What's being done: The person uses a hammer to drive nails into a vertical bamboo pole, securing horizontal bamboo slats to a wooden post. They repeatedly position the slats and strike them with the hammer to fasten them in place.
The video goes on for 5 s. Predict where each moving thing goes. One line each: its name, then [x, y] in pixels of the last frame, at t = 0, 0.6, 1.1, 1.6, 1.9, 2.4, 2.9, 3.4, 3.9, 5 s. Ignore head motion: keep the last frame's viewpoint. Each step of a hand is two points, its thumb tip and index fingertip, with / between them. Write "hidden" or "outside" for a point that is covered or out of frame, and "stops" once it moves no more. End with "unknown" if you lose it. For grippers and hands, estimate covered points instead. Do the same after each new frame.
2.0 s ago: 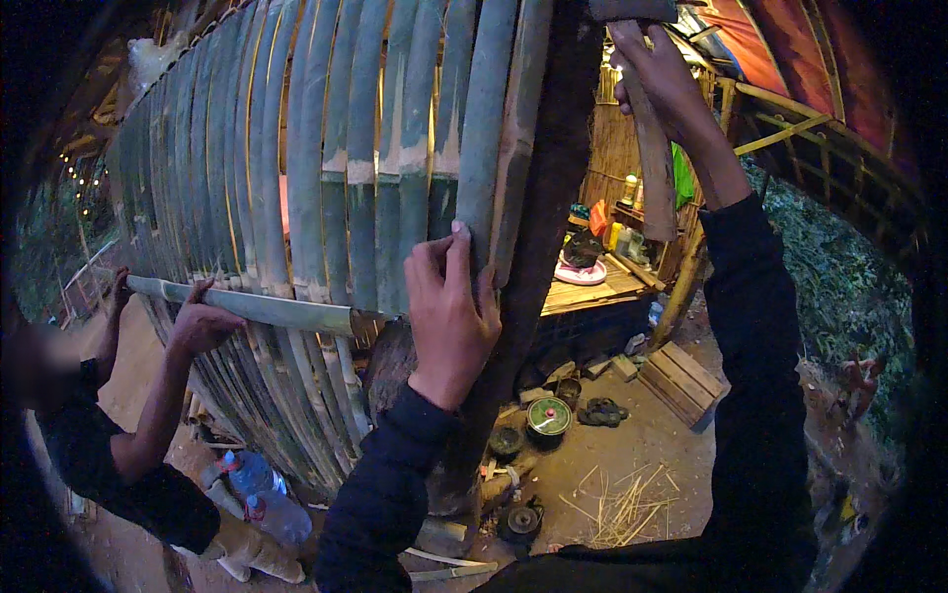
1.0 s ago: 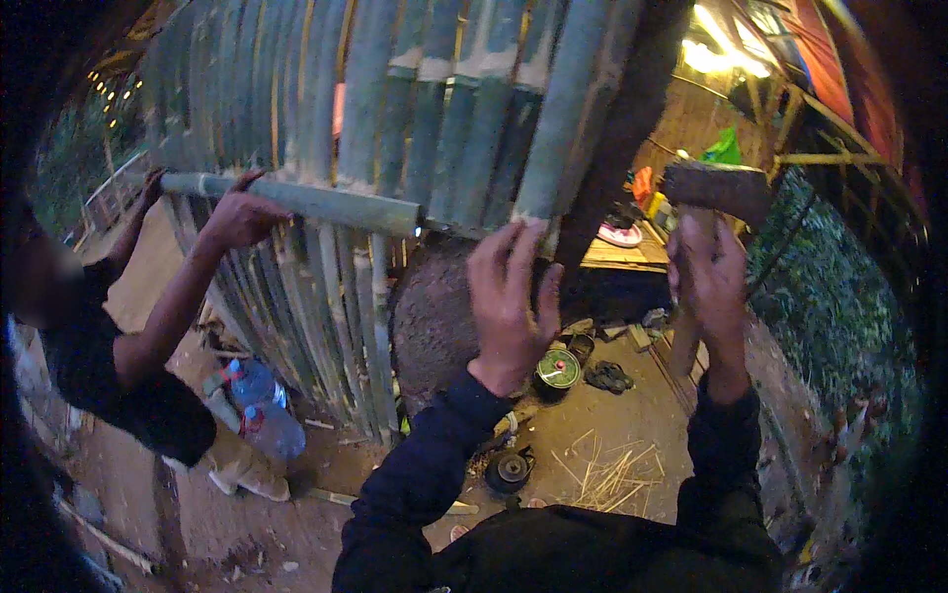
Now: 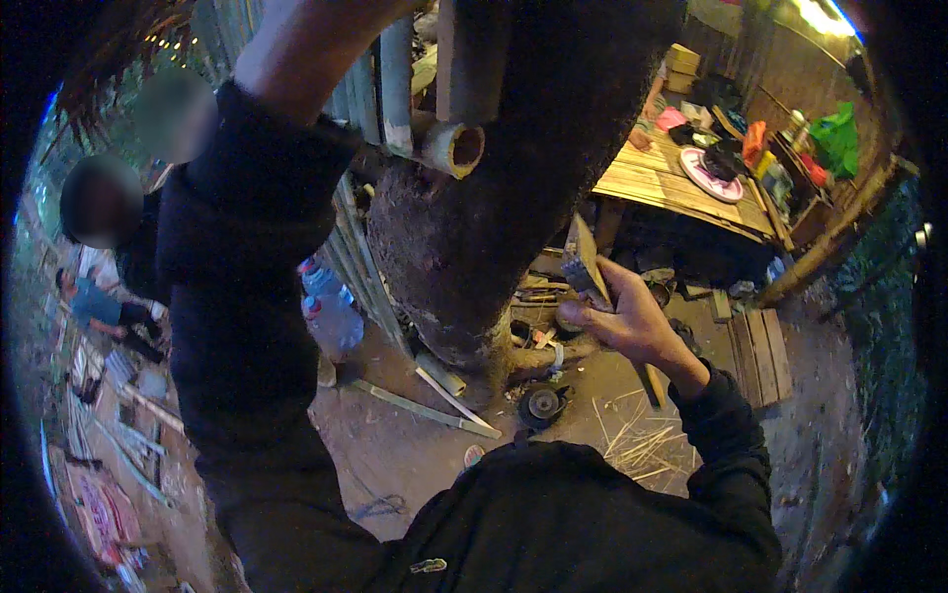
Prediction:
hatchet-style hammer with wooden handle: [595, 285] [598, 254] [525, 195] [504, 164] [485, 176] [490, 203] [577, 214] [521, 166] [445, 145] [422, 144]
right hand: [568, 303]/[577, 282] [591, 257]/[562, 247] [551, 228]/[548, 190] [527, 168]/[516, 156] [497, 200]/[506, 179] [494, 237]/[504, 207] [558, 235]/[558, 215] [498, 190]/[507, 151] [497, 174]/[479, 127] [504, 160]/[472, 111]

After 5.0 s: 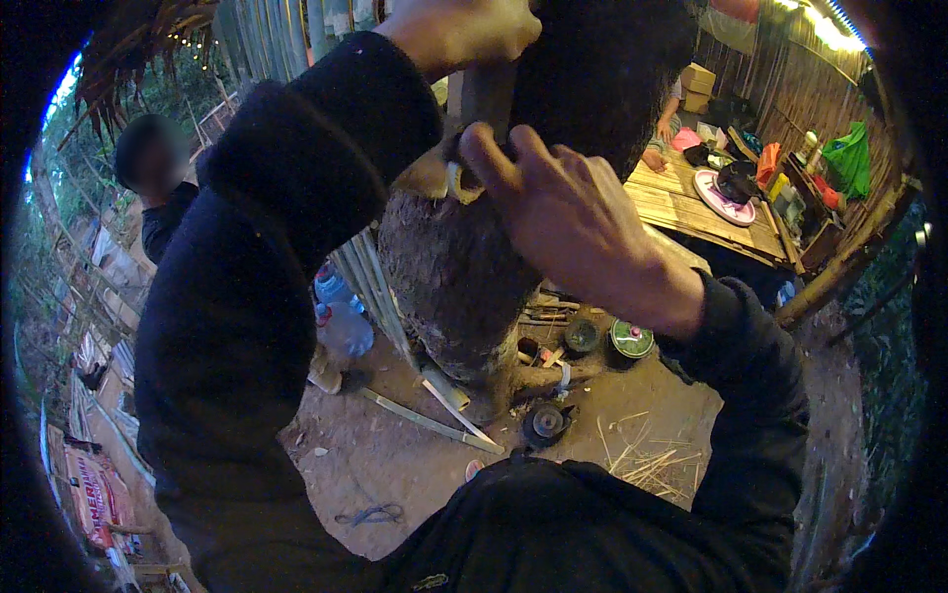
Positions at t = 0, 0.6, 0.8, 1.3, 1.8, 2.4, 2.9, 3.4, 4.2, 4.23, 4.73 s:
hatchet-style hammer with wooden handle: [432, 166] [634, 276] [629, 299] [618, 312] [639, 296] [525, 76] [533, 25] [539, 19] [549, 26] [550, 28] [521, 20]
long green split bamboo strip: hidden [402, 158] [402, 158] [284, 129] [287, 133] [269, 139] [262, 137] [260, 136] [272, 135] stops
left hand: [511, 2]/outside outside [404, 9]/outside [407, 112]/[390, 88] [373, 152]/[371, 126] [407, 151]/[404, 133] [419, 153]/[413, 125] [417, 145]/[402, 106] [397, 82]/[381, 40] [391, 71]/[378, 30] [408, 9]/outside
right hand: [514, 185]/[483, 135] [622, 288]/[621, 273] [615, 313]/[613, 300] [607, 320]/[608, 317] [605, 284]/[606, 258] [443, 23]/[497, 17] [467, 32]/[507, 48] [467, 39]/[516, 19] [478, 40]/[527, 22] [482, 43]/[532, 30] [445, 33]/[491, 13]

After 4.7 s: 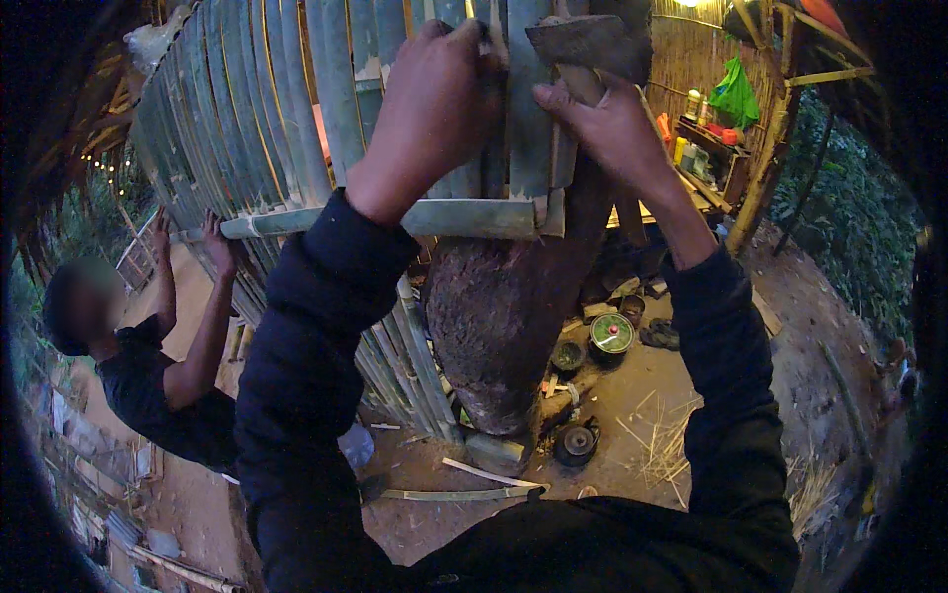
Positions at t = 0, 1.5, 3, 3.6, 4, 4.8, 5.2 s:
hatchet-style hammer with wooden handle: [587, 82] [612, 76] [561, 144] [555, 162] [548, 162] [561, 151] [565, 153]
left hand: [484, 67]/[484, 40] [457, 172]/[430, 130] [487, 180]/[449, 128] [478, 184]/[450, 134] [477, 194]/[452, 141] [491, 200]/[462, 146] [491, 214]/[472, 169]
right hand: [530, 92]/[544, 74] [548, 83]/[549, 73] [570, 127]/[508, 103] [564, 130]/[495, 128] [564, 137]/[499, 130] [572, 153]/[527, 92] [572, 147]/[536, 100]

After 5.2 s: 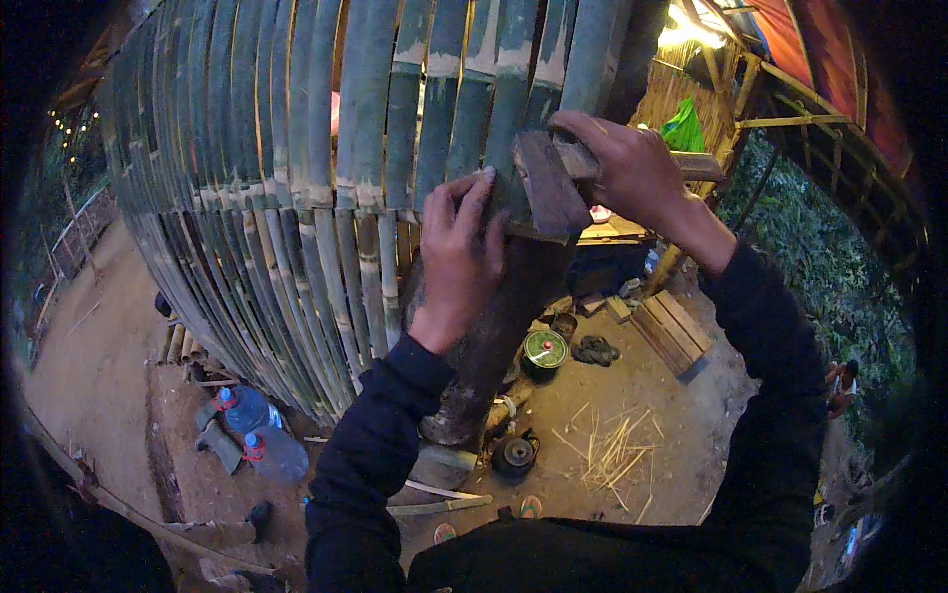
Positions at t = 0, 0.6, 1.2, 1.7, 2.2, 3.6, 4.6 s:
hatchet-style hammer with wooden handle: [572, 169] [575, 182] [579, 186] [560, 185] [567, 176] [589, 183] [541, 165]
left hand: [494, 217]/[491, 171] [499, 223]/[493, 173] [492, 229]/[507, 182] [473, 228]/[492, 192] [493, 240]/[490, 199] [541, 230]/[512, 183] [428, 380]/[401, 365]
right hand: [576, 165]/[556, 118] [578, 182]/[552, 127] [586, 174]/[555, 134] [576, 181]/[537, 133] [557, 173]/[586, 116] [564, 166]/[572, 158] [568, 135]/[505, 116]

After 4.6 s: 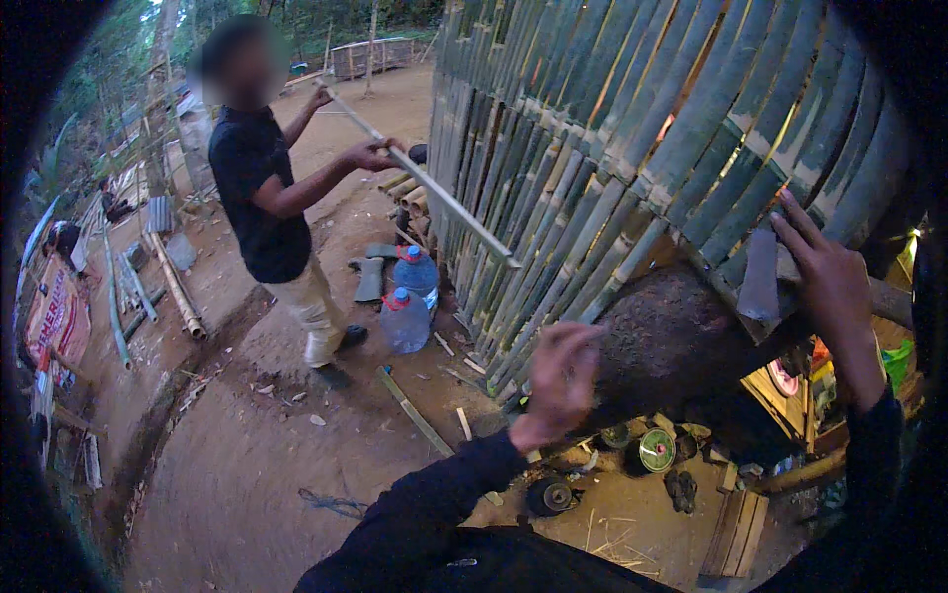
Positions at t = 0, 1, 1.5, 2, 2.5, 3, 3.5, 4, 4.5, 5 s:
hatchet-style hammer with wooden handle: [782, 276] [789, 238] [793, 251] [796, 261] [805, 265] [790, 251] [816, 280] [739, 342] [676, 257] [692, 254]
long green split bamboo strip: [407, 163] [626, 180] [624, 170] [604, 156] [580, 137] [572, 136] [543, 120] [561, 121] [545, 116] [495, 95]
left hand: [594, 353]/[590, 325] [639, 204]/[640, 212] [659, 206]/[657, 215] [665, 210]/[647, 214] [675, 228]/[603, 157] [660, 224]/[595, 141] [646, 210]/[620, 151] [609, 211]/[628, 164] [608, 206]/[626, 170] [607, 206]/[626, 159]
right hand: [812, 269]/[781, 218] [799, 247]/[790, 174] [800, 255]/[793, 182] [804, 260]/[794, 182] [812, 260]/[801, 189] [804, 254]/[792, 183] [813, 243]/[816, 211] [729, 307]/[747, 307] [685, 263]/[698, 235] [712, 270]/[722, 221]

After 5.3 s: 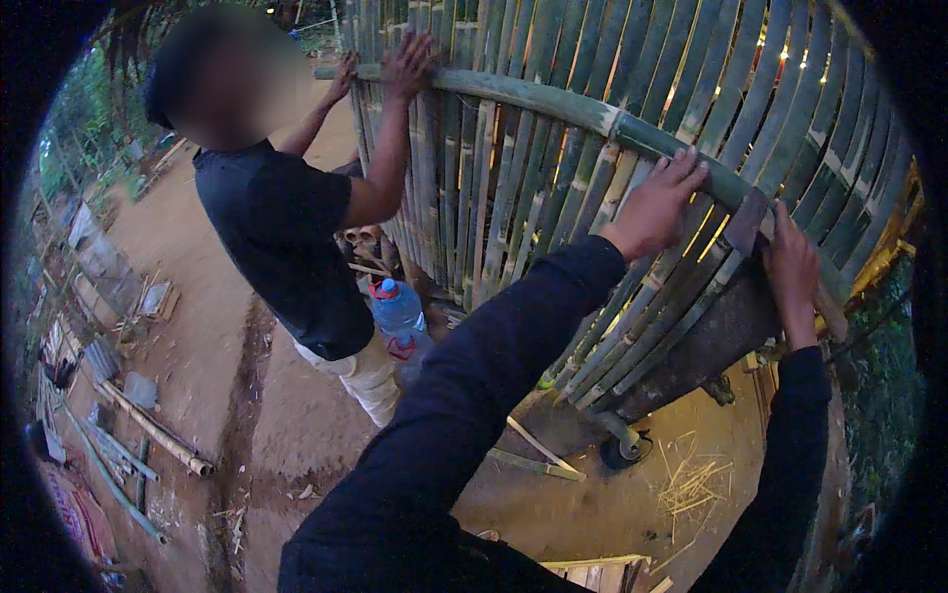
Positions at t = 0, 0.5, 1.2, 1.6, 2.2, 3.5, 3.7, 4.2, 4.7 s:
hatchet-style hammer with wooden handle: [757, 227] [792, 256] [805, 269] [800, 266] [790, 266] [778, 290] [778, 293] [780, 290] [766, 280]
long green split bamboo strip: [585, 113] [594, 114] [625, 120] [588, 110] [580, 110] [586, 123] [586, 125] [579, 123] [607, 131]
left hand: [685, 211]/[703, 167] [510, 126]/[497, 118] [513, 116]/[497, 107] [539, 121]/[520, 70] [539, 137]/[518, 70] [541, 142]/[519, 81] [541, 143]/[518, 83] [534, 106]/[505, 66] [563, 68]/[521, 45]
right hand: [775, 245]/[781, 203] [798, 263]/[803, 219] [814, 283]/[820, 234] [809, 281]/[814, 231] [799, 278]/[804, 225] [791, 288]/[791, 239] [792, 294]/[791, 244] [788, 289]/[793, 245] [771, 285]/[780, 231]

